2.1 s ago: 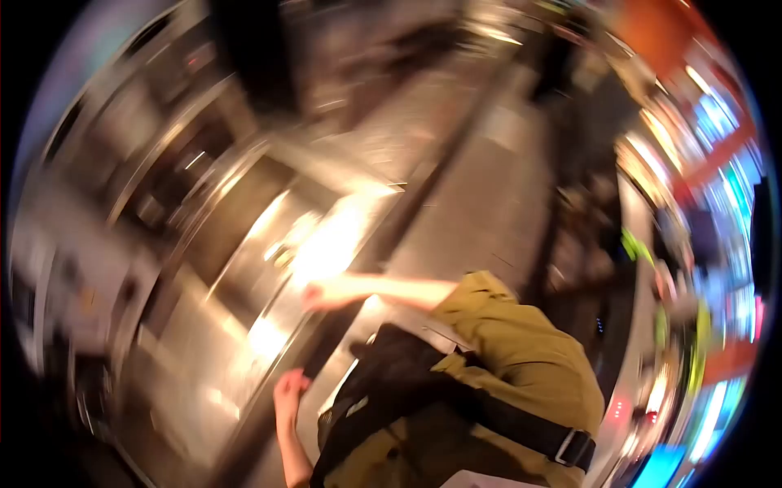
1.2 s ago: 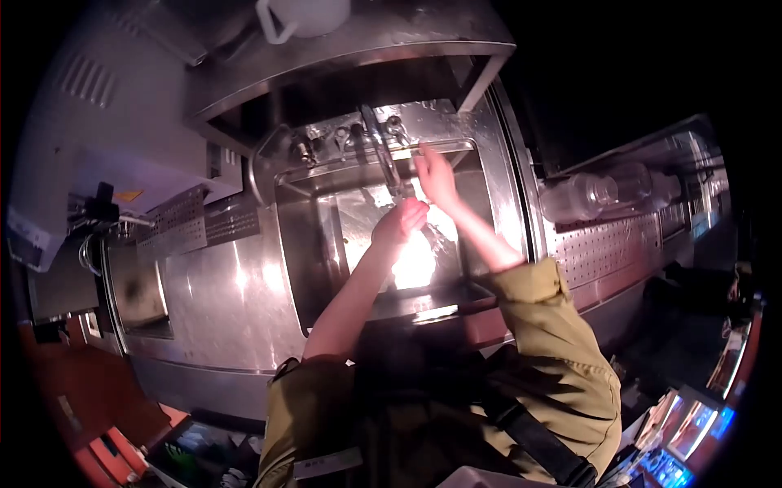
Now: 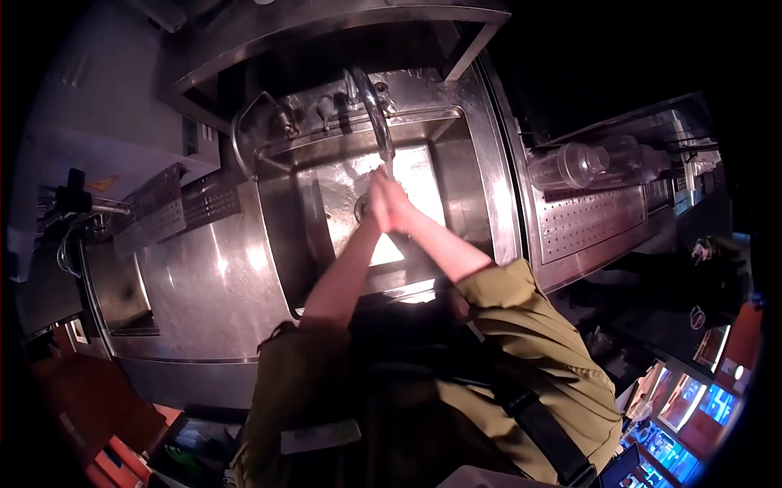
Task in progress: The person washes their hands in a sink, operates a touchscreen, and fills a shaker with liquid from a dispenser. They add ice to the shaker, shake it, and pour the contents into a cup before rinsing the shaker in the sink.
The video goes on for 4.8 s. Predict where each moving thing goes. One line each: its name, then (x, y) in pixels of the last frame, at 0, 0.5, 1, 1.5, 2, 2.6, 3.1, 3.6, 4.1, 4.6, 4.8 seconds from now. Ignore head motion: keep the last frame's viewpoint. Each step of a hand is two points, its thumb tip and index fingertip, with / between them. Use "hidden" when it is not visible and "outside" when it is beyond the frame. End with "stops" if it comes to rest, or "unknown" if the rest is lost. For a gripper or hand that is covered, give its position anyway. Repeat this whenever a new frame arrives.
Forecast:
clear plastic shaker body: hidden hidden (624, 178) (624, 178) (624, 178) (654, 260) (639, 312) (684, 261) (698, 228) (697, 201) (697, 197)
clear domed shaker lid: hidden hidden (645, 173) (645, 173) (645, 173) (650, 262) (631, 219) (617, 211) stops
small clear shaker cap: hidden hidden hidden hidden hidden (671, 275) (656, 238) hidden hidden hidden hidden
left hand: (377, 174)/(392, 172) (402, 163)/(407, 164) (372, 233)/(369, 206) (492, 243)/(488, 203) (592, 248)/(589, 239) (643, 244)/(633, 231) (656, 293)/(637, 268) (692, 249)/(694, 236) (675, 151)/(675, 145) (674, 163)/(674, 152) (702, 199)/(702, 180)
right hand: (382, 168)/(368, 177) (397, 129)/(412, 113) (411, 162)/(403, 150) (545, 264)/(551, 241) (662, 216)/(668, 202) (668, 290)/(674, 258) (650, 250)/(659, 232) (685, 270)/(687, 261) (700, 234)/(701, 230) (699, 211)/(699, 200) (699, 208)/(700, 194)

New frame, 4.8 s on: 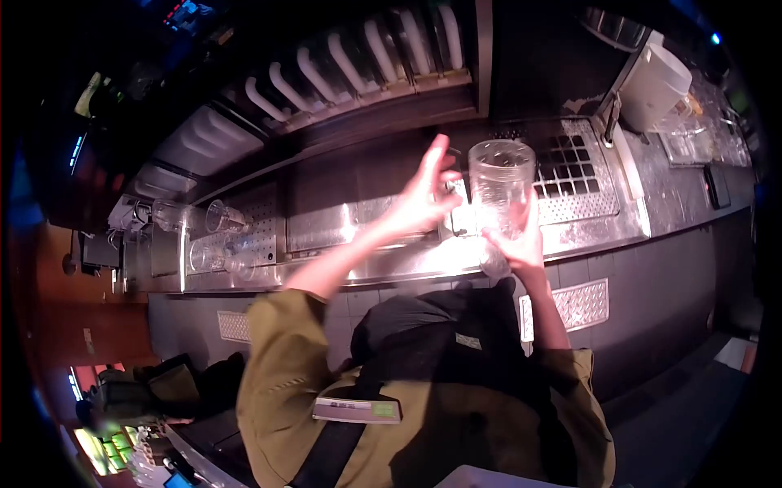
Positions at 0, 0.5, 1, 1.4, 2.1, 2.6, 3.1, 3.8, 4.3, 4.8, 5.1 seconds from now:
clear plastic shaker body: (502, 201) (551, 170) (610, 84) (593, 81) (600, 87) (600, 87) (618, 94) (610, 93) (610, 89) (603, 89) (611, 86)
left hand: (466, 201)/(444, 142) (530, 135)/(554, 139) (634, 71)/(596, 20) (611, 70)/(573, 18) (621, 72)/(578, 20) (619, 74)/(574, 21) (635, 72)/(586, 20) (622, 70)/(580, 19) (620, 69)/(581, 16) (610, 70)/(577, 19) (627, 70)/(590, 20)
right hand: (487, 233)/(531, 190) (686, 147)/(691, 123) unknown

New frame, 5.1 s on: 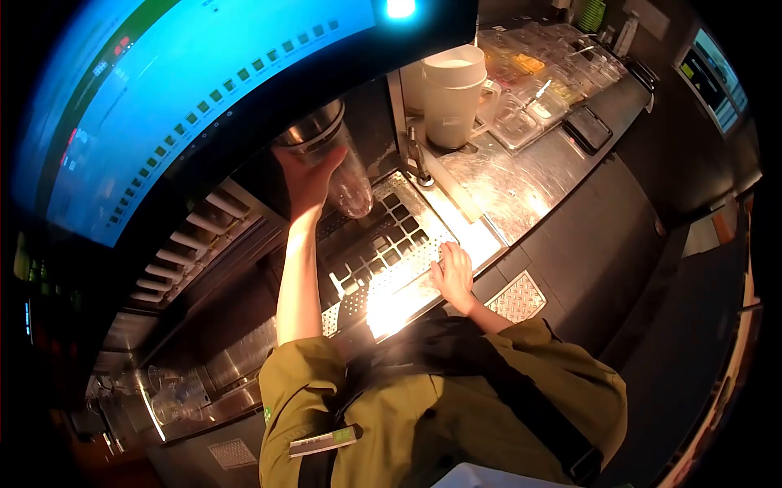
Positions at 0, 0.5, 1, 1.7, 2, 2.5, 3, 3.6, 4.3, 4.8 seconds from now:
clear plastic shaker body: (340, 173) (339, 174) (341, 171) (342, 169) (352, 162) (241, 285) (183, 417) (193, 404) (167, 396) (171, 397)
stainless steel ice bin lid: (238, 342) (238, 342) (238, 342) (238, 342) (238, 342) (238, 342) (238, 342) (262, 348) hidden hidden
left hand: (342, 148)/(289, 122) (344, 149)/(286, 120) (341, 152)/(287, 129) (340, 149)/(286, 127) (349, 148)/(304, 134) (213, 321)/(175, 322) (163, 426)/(153, 438) (160, 404)/(152, 418) (156, 408)/(133, 411) (146, 402)/(139, 397)
right hand: (435, 263)/(444, 246) (434, 264)/(442, 249) (435, 266)/(442, 250) (433, 266)/(441, 250) (430, 266)/(441, 247) (318, 334)/(313, 329) (271, 353)/(248, 337) (246, 371)/(237, 359) (243, 347)/(241, 339) (226, 332)/(232, 334)

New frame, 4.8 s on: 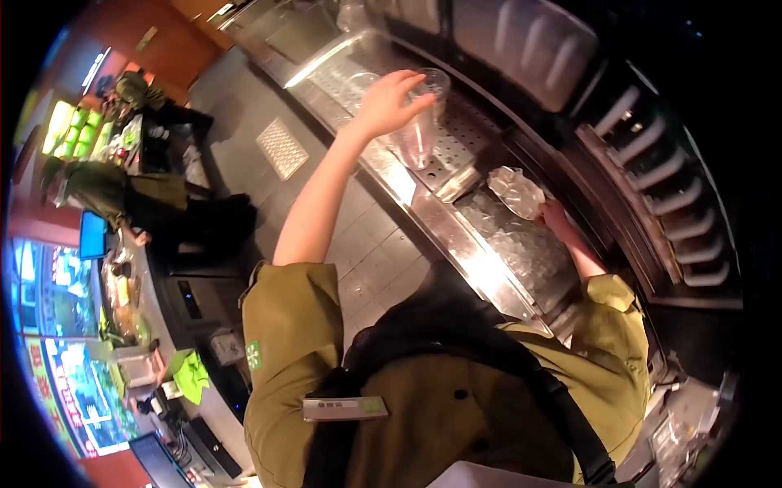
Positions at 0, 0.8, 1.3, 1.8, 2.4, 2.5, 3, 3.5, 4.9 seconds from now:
clear plastic shaker body: (417, 122) (412, 128) (418, 123) (407, 124) (407, 124) (407, 124) (406, 127) (415, 132) (394, 128)
metal ice scoop: (516, 193) (448, 88) (500, 105) (502, 258) (518, 198) (506, 166) (497, 113) (513, 256) (515, 146)
left hand: (430, 100)/(422, 76) (377, 71)/(374, 59) (388, 73)/(382, 60) (276, 190)/(272, 191) (385, 133)/(352, 76) (403, 138)/(367, 58) (404, 127)/(372, 61) (410, 127)/(384, 64) (409, 125)/(350, 92)
right hand: (539, 208)/(536, 215) (489, 71)/(503, 86) (547, 97)/(553, 98) (520, 256)/(524, 258) (543, 194)/(537, 198) (536, 162)/(530, 167) (524, 72)/(540, 78) (512, 257)/(521, 259) (528, 132)/(531, 128)

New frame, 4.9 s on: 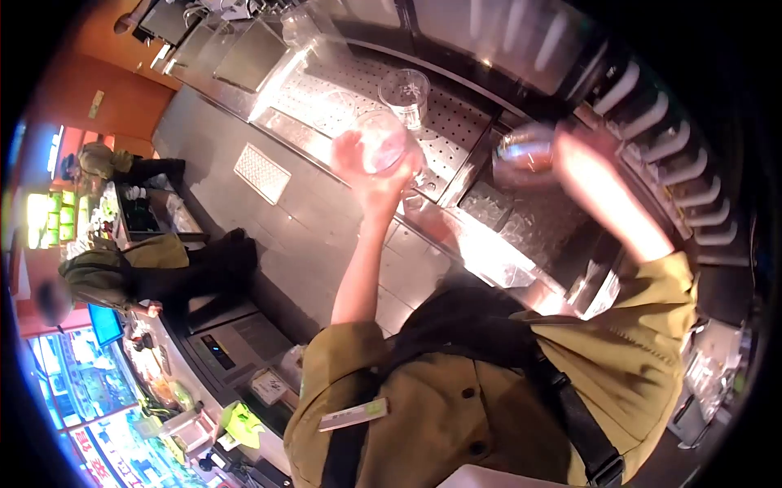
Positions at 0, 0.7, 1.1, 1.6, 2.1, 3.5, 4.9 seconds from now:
clear plastic shaker body: (382, 149) (281, 101) (301, 78) (300, 80) (334, 84) (152, 179) hidden
clear domed shaker lid: hidden (368, 144) (303, 97) (258, 59) (260, 61) (206, 313) hidden
small clear shaker cap: hidden (355, 137) (301, 82) (233, 32) (249, 50) (231, 352) hidden
metal ice scoop: (525, 156) (486, 208) (486, 208) (486, 208) (486, 208) (486, 208) hidden
left hand: (405, 156)/(329, 137) (267, 99)/(229, 85) (267, 85)/(239, 52) (263, 69)/(251, 44) (278, 96)/(281, 97) (93, 109)/(119, 64) unknown
right hand: (541, 144)/(541, 135) (358, 150)/(371, 125) (289, 95)/(308, 58) (221, 50)/(247, 26) (233, 46)/(257, 50) (119, 245)/(124, 161) unknown

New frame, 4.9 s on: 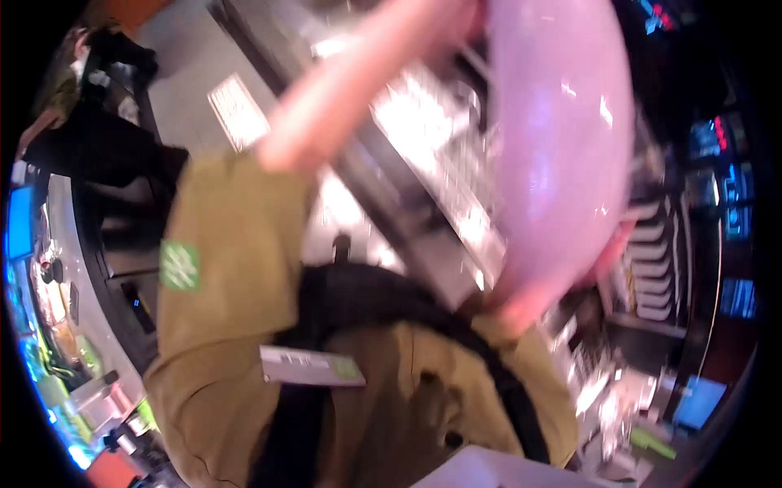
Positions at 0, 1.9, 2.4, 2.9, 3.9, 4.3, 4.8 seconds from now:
clear plastic shaker body: hidden (499, 65) hidden hidden (416, 9) (389, 112) (387, 133)
clear domed shaker lid: hidden (499, 258) hidden hidden (474, 112) (418, 101) (403, 114)
small clear shaker cap: hidden (498, 317) hidden hidden (492, 125) (434, 55) (512, 132)

